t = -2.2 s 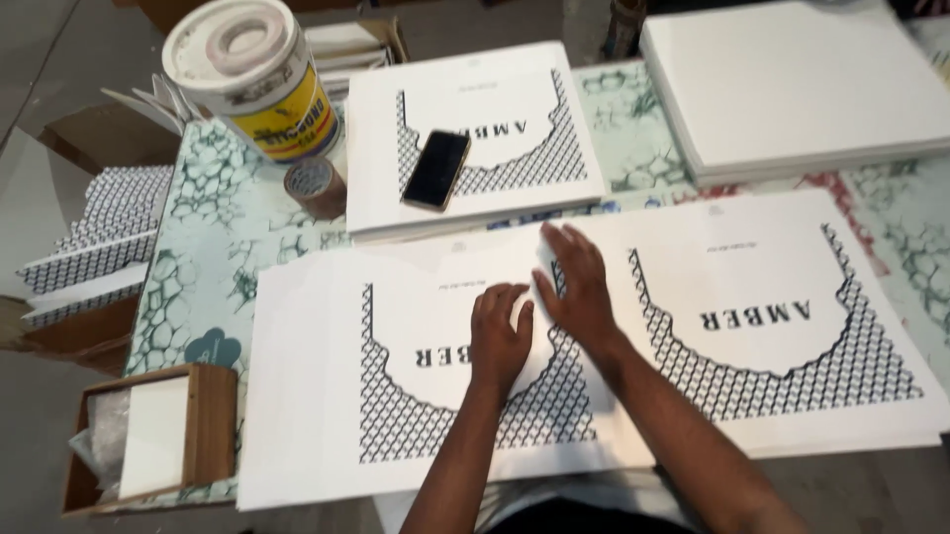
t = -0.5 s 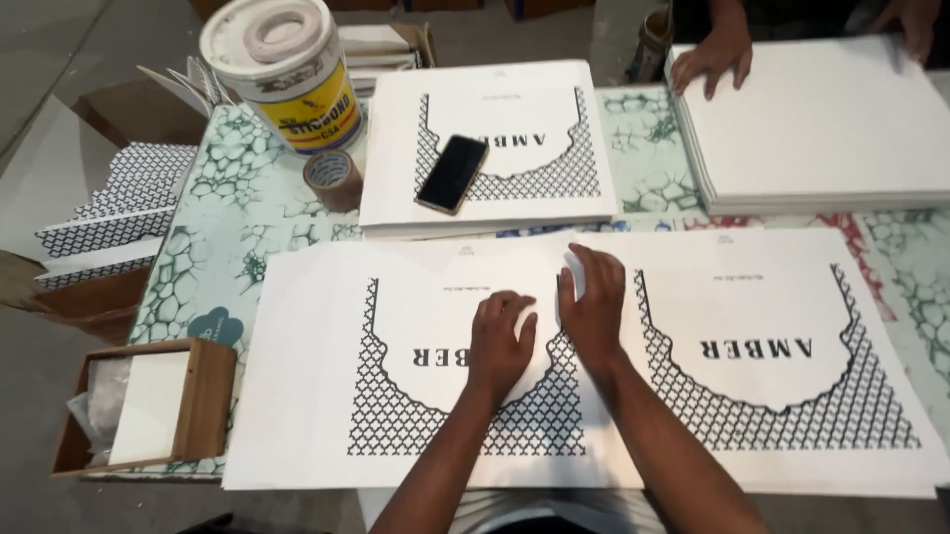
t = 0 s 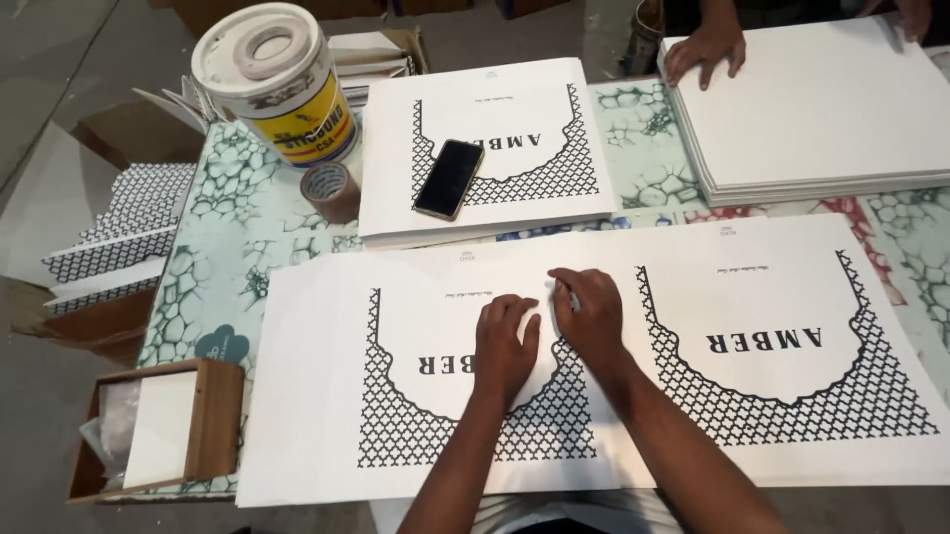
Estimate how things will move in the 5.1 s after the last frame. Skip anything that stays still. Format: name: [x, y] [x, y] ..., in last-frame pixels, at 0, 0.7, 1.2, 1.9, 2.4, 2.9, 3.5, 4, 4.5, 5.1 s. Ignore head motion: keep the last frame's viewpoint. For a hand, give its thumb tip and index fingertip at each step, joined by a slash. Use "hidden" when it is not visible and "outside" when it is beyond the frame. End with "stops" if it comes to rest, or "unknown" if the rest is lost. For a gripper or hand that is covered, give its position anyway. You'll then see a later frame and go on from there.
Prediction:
right hand: [560, 286]/[554, 274] [570, 278]/[568, 256] [558, 278]/[574, 242] [574, 270]/[583, 244] [554, 303]/[546, 294] [569, 289]/[562, 275] [549, 287]/[547, 277] [559, 280]/[559, 264] stops

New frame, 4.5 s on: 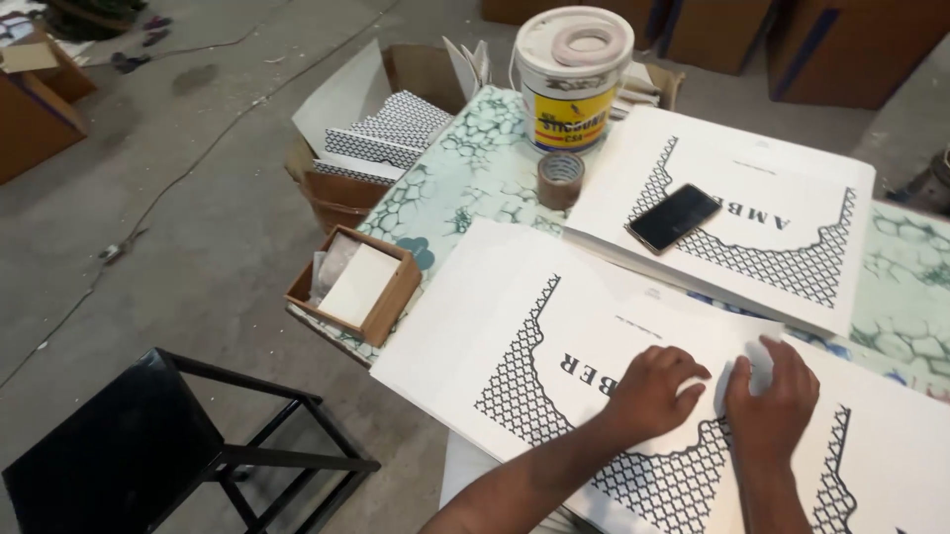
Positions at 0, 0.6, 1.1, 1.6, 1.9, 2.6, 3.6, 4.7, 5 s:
white sheet with AMBER lattice print: [597, 377] [603, 379] [601, 390] [615, 394] [618, 386] stops
left hand: [699, 390]/[705, 377] [700, 396]/[698, 379] [695, 399]/[702, 377] [705, 386]/[697, 343] [708, 388]/[711, 342] [707, 386]/[709, 347] [710, 376]/[734, 335] [724, 347]/[732, 310] [696, 346]/[746, 316]
right hand: [744, 361]/[763, 345] [733, 361]/[749, 346] [722, 392]/[719, 373] [766, 376]/[780, 355] [772, 376]/[775, 359] [756, 373]/[786, 347] [730, 370]/[732, 357] [784, 345]/[768, 352] [774, 338]/[757, 329]

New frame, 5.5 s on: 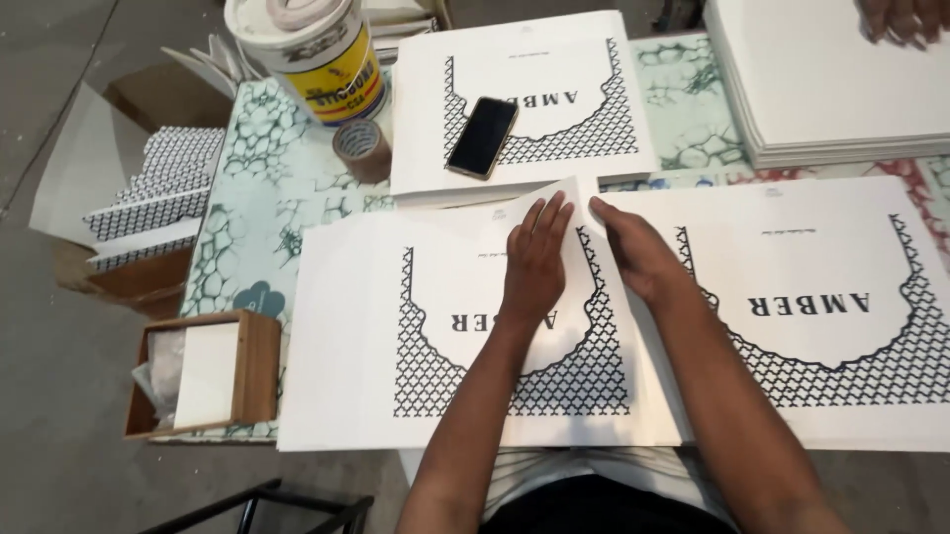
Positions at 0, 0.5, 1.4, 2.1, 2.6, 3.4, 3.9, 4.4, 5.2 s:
left hand: [550, 248]/[569, 204] [552, 248]/[566, 214] [575, 242]/[562, 210] [559, 236]/[553, 204] [560, 232]/[553, 197] [560, 228]/[555, 198] [567, 221]/[556, 188] [596, 262]/[594, 231] [585, 266]/[585, 246]
right hand: [595, 202]/[575, 211] [588, 222]/[611, 201] [623, 408]/[633, 354] [620, 457]/[611, 378] [628, 453]/[624, 403] [630, 450]/[629, 400] [626, 454]/[628, 403] [609, 471]/[604, 399] [591, 272]/[599, 227]

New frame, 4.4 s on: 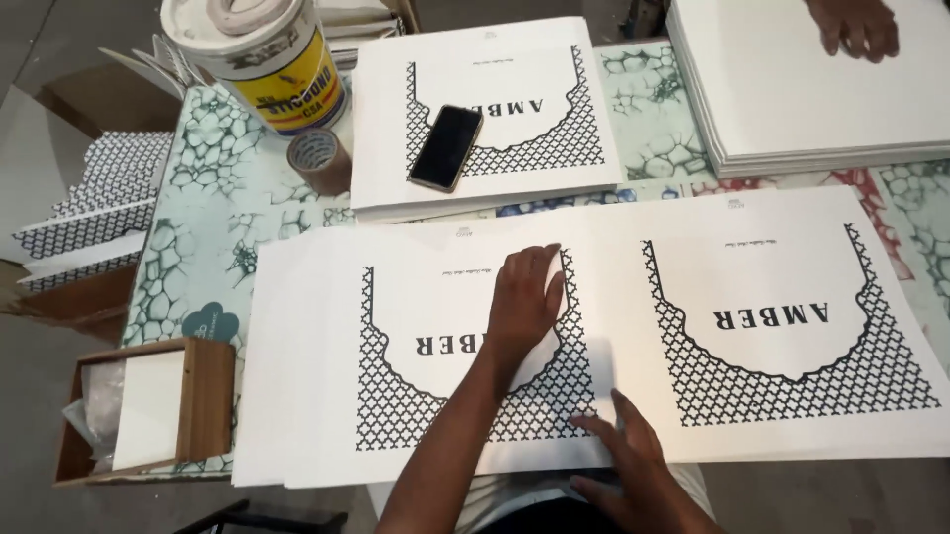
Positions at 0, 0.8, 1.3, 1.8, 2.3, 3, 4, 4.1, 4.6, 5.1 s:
left hand: [560, 277]/[557, 246] [549, 280]/[549, 260] [543, 267]/[544, 251] [549, 273]/[550, 260] stops
right hand: [575, 486]/[569, 414] [556, 284]/[564, 239] [553, 343]/[581, 289] [562, 407]/[577, 358] [582, 393]/[588, 404] [581, 395]/[590, 402] [578, 388]/[583, 392] [578, 390]/[587, 397] [577, 398]/[583, 401] [577, 398]/[595, 362]

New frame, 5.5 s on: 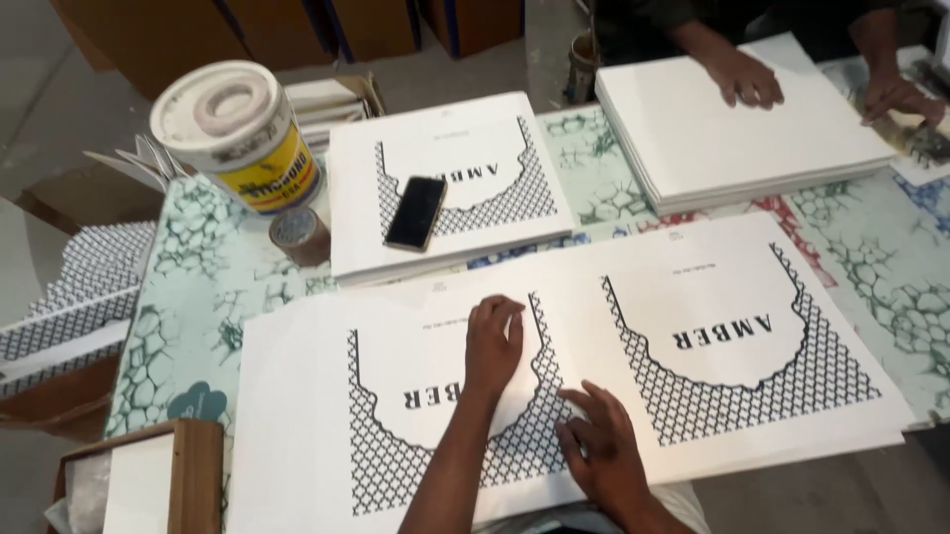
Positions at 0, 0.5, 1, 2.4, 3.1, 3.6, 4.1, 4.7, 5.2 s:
white sheet with AMBER lattice print and blank back: [739, 116] [739, 116] [739, 116] [739, 116] [683, 194] [719, 296] [668, 321] [642, 322] [633, 323]
left hand: [517, 318]/[521, 311] [516, 315]/[520, 307] [515, 313]/[519, 305] [512, 307]/[519, 306] [521, 321]/[515, 294] [531, 316]/[525, 286] [539, 317]/[531, 281] [547, 322]/[528, 284] [549, 323]/[528, 286]
right hand: [560, 430]/[572, 435] [559, 425]/[571, 431] [559, 423]/[564, 426] [602, 376]/[612, 350] [813, 258]/[801, 238] [770, 407]/[776, 384] [719, 434]/[720, 416] [718, 434]/[718, 421] [703, 457]/[685, 449]

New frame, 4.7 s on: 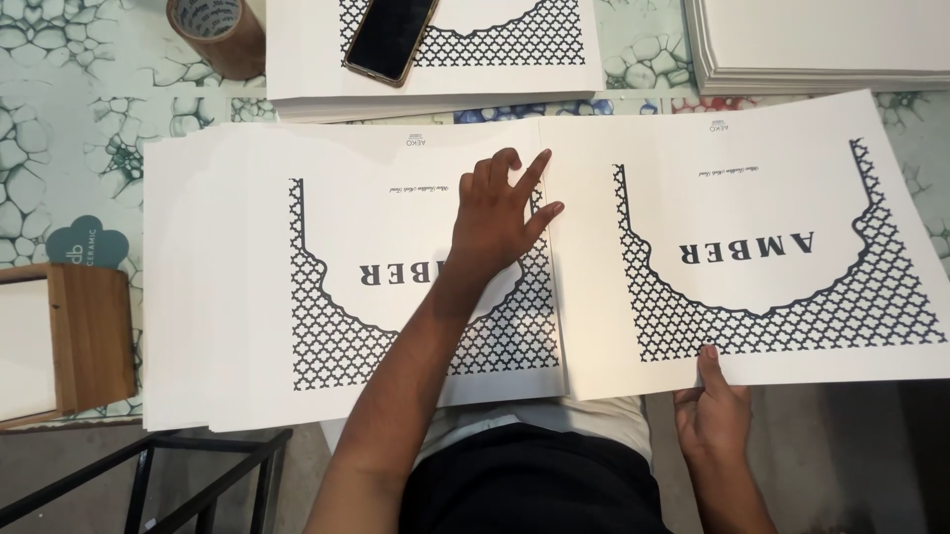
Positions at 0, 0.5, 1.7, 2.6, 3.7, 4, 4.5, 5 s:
left hand: [560, 207]/[546, 155] [560, 209]/[544, 158] [556, 206]/[544, 154] [562, 204]/[550, 151] [564, 257]/[529, 174] [566, 301]/[529, 207] [567, 302]/[532, 210] [548, 254]/[532, 200]
right hand: [707, 349]/[709, 335] [692, 374]/[671, 361] [577, 400]/[578, 370] [567, 398]/[569, 363] [568, 398]/[569, 366] [569, 394]/[570, 356] [550, 155]/[545, 121] [550, 334]/[588, 255]

